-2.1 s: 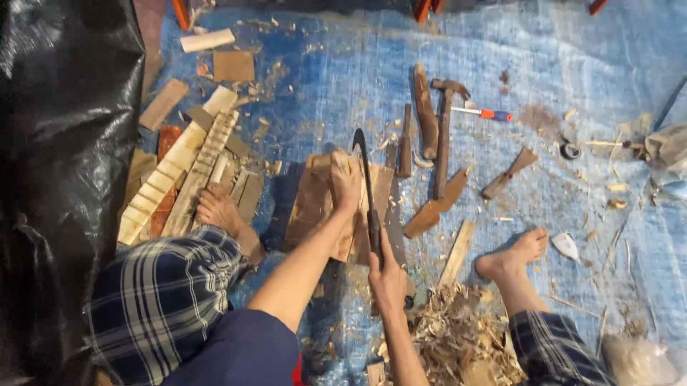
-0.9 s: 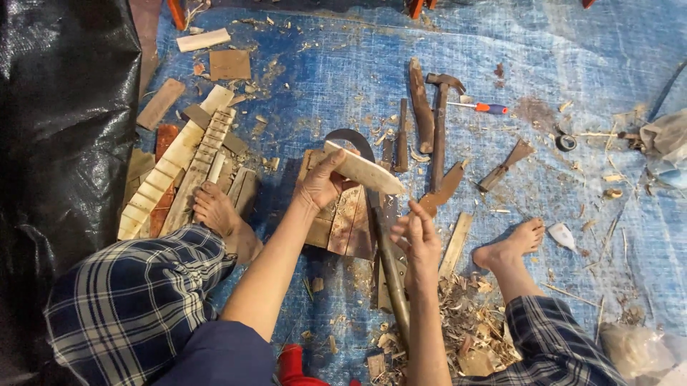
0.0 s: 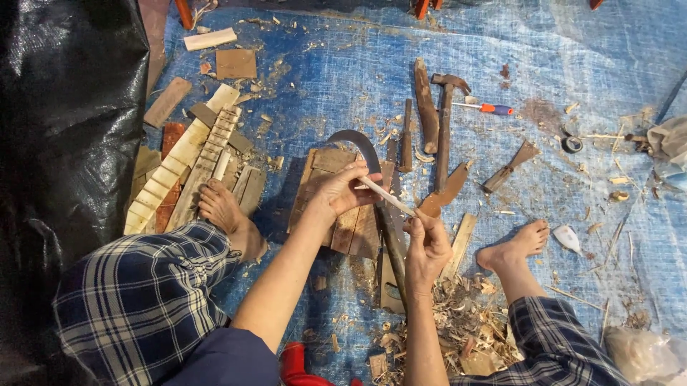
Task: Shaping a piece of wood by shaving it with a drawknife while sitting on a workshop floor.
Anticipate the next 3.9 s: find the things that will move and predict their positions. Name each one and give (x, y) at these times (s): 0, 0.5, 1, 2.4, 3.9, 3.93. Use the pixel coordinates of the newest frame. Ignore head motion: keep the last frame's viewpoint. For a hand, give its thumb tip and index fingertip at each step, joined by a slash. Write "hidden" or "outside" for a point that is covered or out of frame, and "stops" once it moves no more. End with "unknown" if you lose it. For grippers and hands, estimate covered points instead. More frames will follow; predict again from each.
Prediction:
long-handled curved billhook: (389, 232) (389, 232) (389, 232) (381, 224) (380, 208) (374, 216)
pale tapered wood piece: (385, 194) (383, 189) (378, 179) (346, 141) stops
left hand: (366, 169)/(363, 162) (363, 175)/(370, 153) (367, 162)/(377, 150) (362, 142)/(344, 130) (365, 149)/(342, 126) (366, 149)/(342, 126)
right hand: (415, 215)/(412, 215) (425, 218)/(427, 215) (414, 214)/(409, 224) (371, 254)/(386, 227) (373, 241)/(387, 217) (374, 243)/(386, 219)

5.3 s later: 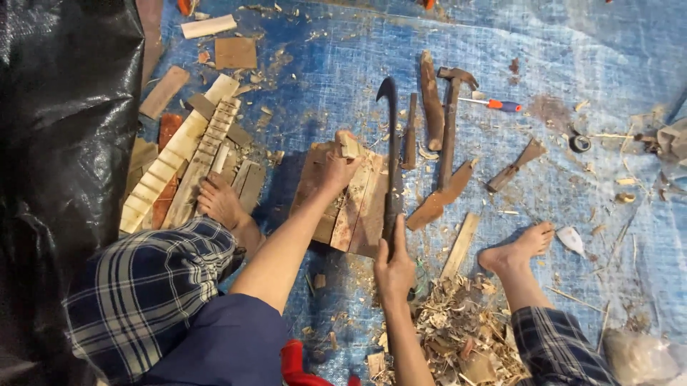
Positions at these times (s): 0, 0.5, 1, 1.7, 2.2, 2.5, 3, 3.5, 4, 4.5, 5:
long-handled curved billhook: (391, 209) (380, 228) (379, 227) (379, 216) (380, 215) (389, 209) (389, 210) (388, 205) (372, 223) (372, 230) (361, 223)
pale tapered wood piece: (348, 146) (333, 150) (346, 152) (343, 148) (348, 147) (349, 151) (348, 150) (345, 150) (333, 151) (325, 145) (301, 169)
left hand: (364, 156)/(351, 140) (334, 156)/(332, 149) (341, 158)/(341, 150) (347, 156)/(344, 150) (342, 149)/(343, 150) (353, 157)/(347, 151) (352, 155)/(346, 151) (350, 153)/(341, 151) (338, 156)/(327, 150) (325, 145)/(322, 147) (301, 145)/(294, 151)
right hand: (376, 239)/(397, 212) (377, 247)/(388, 229) (376, 248)/(388, 229) (371, 243)/(386, 217) (368, 242)/(382, 216) (375, 240)/(391, 212) (380, 240)/(397, 214) (374, 238)/(393, 209) (364, 247)/(381, 223) (368, 239)/(376, 227) (359, 255)/(367, 228)

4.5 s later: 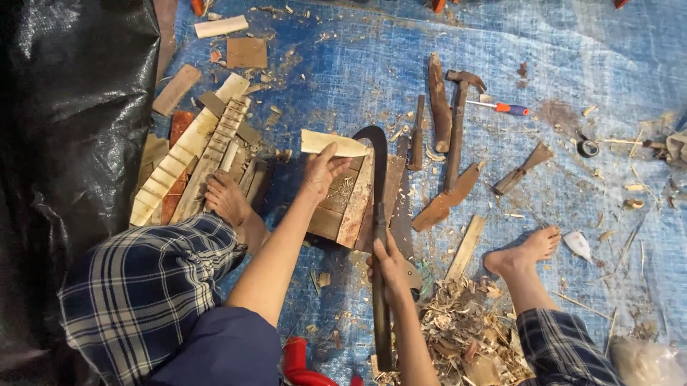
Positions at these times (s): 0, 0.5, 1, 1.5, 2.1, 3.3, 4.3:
pale tapered wood piece: (335, 144) (310, 167) (304, 171) (300, 178) (292, 197) (292, 217) (292, 217)
flat brown notched wood piece: (449, 198) (449, 198) (449, 198) (449, 198) (453, 189) (414, 163) (313, 211)
left hand: (334, 144)/(332, 145) (310, 143)/(303, 150) (307, 175)/(301, 169) (308, 180)/(297, 177) (301, 189)/(283, 189) (349, 166)/(341, 162) (323, 146)/(347, 164)
right hand: (375, 240)/(383, 227) (366, 254)/(375, 228) (387, 241)/(390, 235) (439, 257)/(444, 251) (417, 213)/(458, 210) (394, 205)/(414, 178) (342, 216)/(343, 219)

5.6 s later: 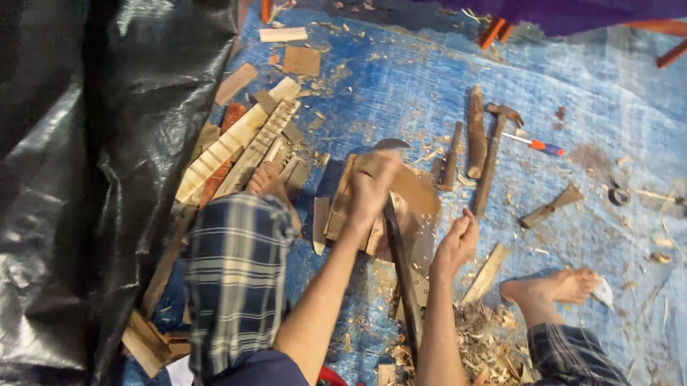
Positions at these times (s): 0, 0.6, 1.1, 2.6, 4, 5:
long-handled curved billhook: (396, 244) (400, 238) (481, 269) (469, 280) stops
flat brown notched wood piece: (406, 184) (354, 141) (357, 160) (385, 195) (400, 189) (415, 193)
handsaw: (424, 249) (424, 249) (424, 249) (425, 246) (454, 220) (438, 215)
left hand: (394, 159)/(399, 167) (327, 135)/(326, 131) (326, 143)/(317, 149) (340, 195)/(333, 190) (359, 191)/(357, 181) (403, 199)/(404, 178)
right hand: (466, 215)/(465, 208) (395, 262)/(407, 236) (465, 284)/(490, 268) (391, 303)/(413, 306) (443, 275)/(440, 283) (430, 274)/(429, 282)

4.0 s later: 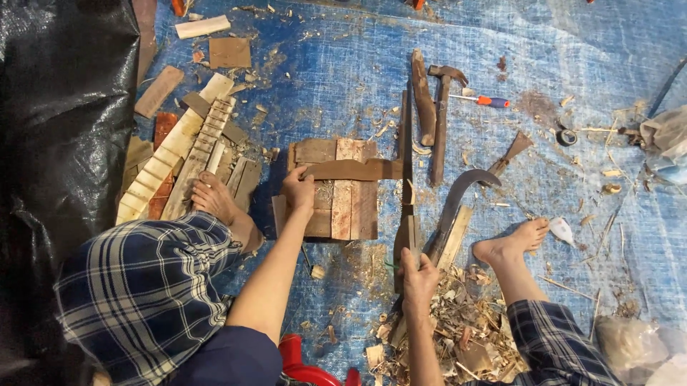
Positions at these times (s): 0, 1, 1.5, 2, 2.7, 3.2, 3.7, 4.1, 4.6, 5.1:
flat brown notched wood piece: (352, 169) (369, 170) stops
handsaw: (408, 193) (393, 190) (384, 181) (381, 186) (379, 194) (379, 200) (380, 189) (380, 189) (380, 168) (380, 181)
left hand: (310, 179)/(307, 169) (359, 178)/(356, 157) (357, 157)/(360, 153) (364, 149)/(360, 151) stops
right hand: (404, 252)/(403, 259) (392, 252)/(392, 260) (392, 244)/(387, 263) (392, 250)/(385, 267) (389, 261)/(382, 278) (389, 267)/(381, 286) (389, 250)/(382, 270) (392, 250)/(384, 266) (388, 224)/(381, 242) (389, 240)/(380, 260)

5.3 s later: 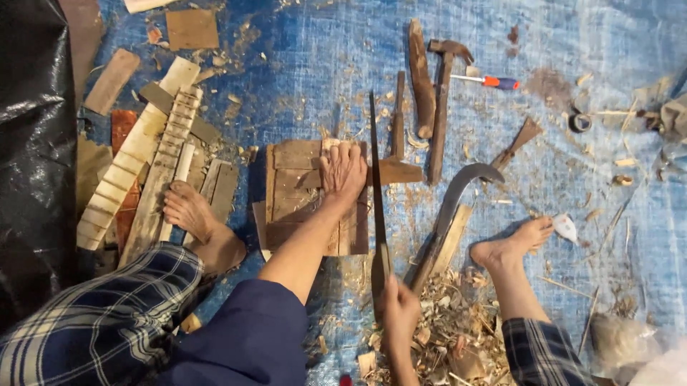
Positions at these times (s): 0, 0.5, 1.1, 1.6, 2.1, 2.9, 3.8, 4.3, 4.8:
flat brown notched wood piece: (365, 174) (366, 172) (364, 174) (363, 173) (365, 174) (365, 175) (366, 173) (368, 176) (380, 177)
handsaw: (379, 205) (377, 170) (377, 210) (375, 195) (376, 169) (378, 171) (375, 181) (379, 212) (388, 183)
left hand: (358, 154)/(355, 154) (362, 155)/(356, 157) (359, 153)/(355, 151) (357, 153)/(354, 154) (358, 155)/(355, 154) (359, 156)/(354, 152) (359, 154)/(356, 153) (362, 156)/(357, 156) (377, 157)/(372, 154)
right hand: (392, 281)/(383, 304) (385, 236)/(375, 261) (384, 289)/(371, 300) (384, 267)/(377, 287) (382, 235)/(376, 256) (385, 238)/(380, 257) (380, 250)/(374, 273) (383, 285)/(372, 295) (388, 244)/(379, 258)

